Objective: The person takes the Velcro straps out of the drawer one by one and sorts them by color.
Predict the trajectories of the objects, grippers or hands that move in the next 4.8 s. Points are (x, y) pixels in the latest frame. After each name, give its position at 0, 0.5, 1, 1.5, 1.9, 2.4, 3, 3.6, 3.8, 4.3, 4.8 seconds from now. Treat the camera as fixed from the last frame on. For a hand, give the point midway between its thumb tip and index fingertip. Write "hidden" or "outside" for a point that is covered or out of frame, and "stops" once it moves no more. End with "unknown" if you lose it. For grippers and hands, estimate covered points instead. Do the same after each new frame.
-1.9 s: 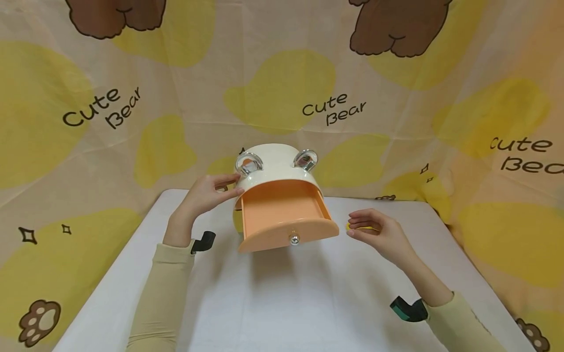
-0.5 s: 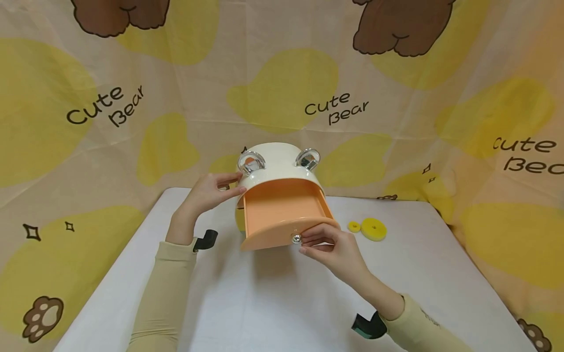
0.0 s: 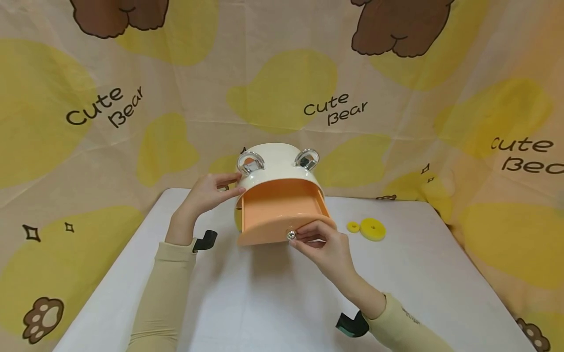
orange drawer: (285, 221) (283, 211) (281, 204) (279, 197) stops
right hand: (292, 241) (288, 224) (286, 212) (283, 203) (284, 200) (283, 200) (289, 210) (280, 222) stops

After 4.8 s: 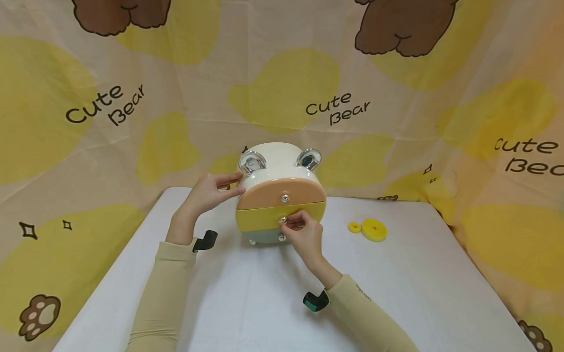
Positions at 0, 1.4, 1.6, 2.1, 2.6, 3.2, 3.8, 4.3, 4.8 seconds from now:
yellow drawer: (279, 219) (285, 231) (286, 233) (287, 236) (288, 241) stops
right hand: (280, 222) (286, 243) (286, 245) (290, 251) (292, 260) (293, 266) (293, 266) (302, 262) (314, 240)

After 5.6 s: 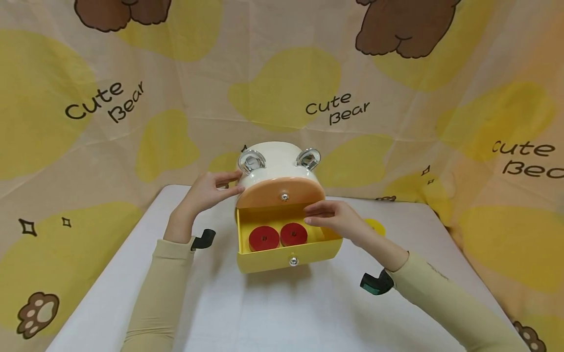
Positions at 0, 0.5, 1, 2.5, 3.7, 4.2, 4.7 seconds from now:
red Velcro strap roll: (293, 235) (293, 235) (293, 235) (293, 229) (308, 218) (325, 214) (346, 213)
right hand: (302, 216) (290, 219) (287, 227) (288, 230) (304, 218) (319, 215) (342, 214)

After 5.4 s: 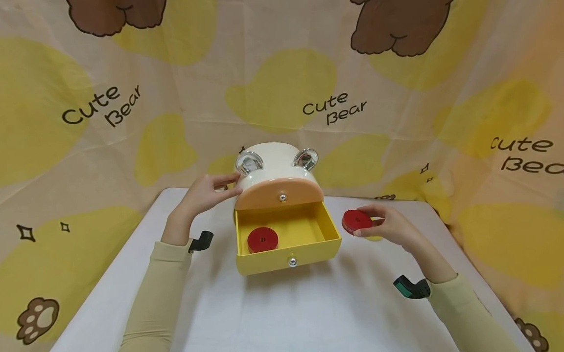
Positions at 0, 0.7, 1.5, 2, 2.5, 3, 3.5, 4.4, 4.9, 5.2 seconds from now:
red Velcro strap roll: (357, 221) (355, 231) (355, 238) (355, 241) (356, 243) (356, 244) (349, 243) stops
right hand: (353, 221) (352, 230) (351, 239) (351, 241) (352, 243) (354, 244) (359, 235) (354, 215) (337, 209) (323, 209)

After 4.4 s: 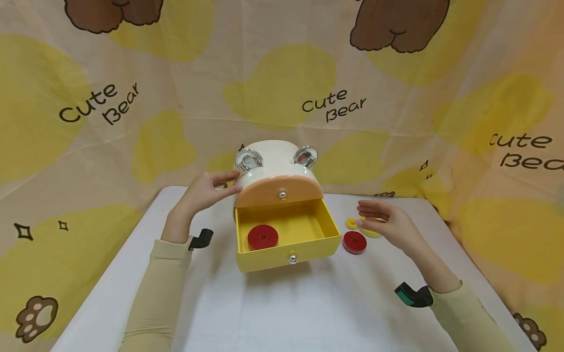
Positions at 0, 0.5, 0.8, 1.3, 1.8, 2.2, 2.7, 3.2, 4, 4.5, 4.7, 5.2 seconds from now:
red Velcro strap roll: (263, 237) (263, 237) (263, 237) (263, 237) (263, 237) (263, 237) (263, 237) (263, 237) (263, 236) (267, 231) (269, 229) (278, 223)
right hand: (354, 213) (337, 207) (323, 206) (297, 211) (278, 217) (268, 223) (261, 227) (259, 236) (261, 238) (264, 233) (267, 230) (276, 225)

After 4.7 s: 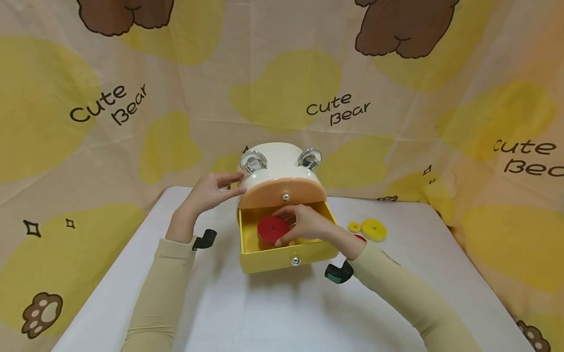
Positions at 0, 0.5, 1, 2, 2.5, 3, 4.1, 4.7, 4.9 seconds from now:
red Velcro strap roll: (272, 230) (282, 225) (298, 220) (350, 215) (371, 224) (380, 235) (387, 253) (383, 250) (382, 250)
right hand: (270, 231) (279, 226) (296, 219) (349, 215) (370, 223) (379, 234) (386, 252) (381, 251) (381, 251)

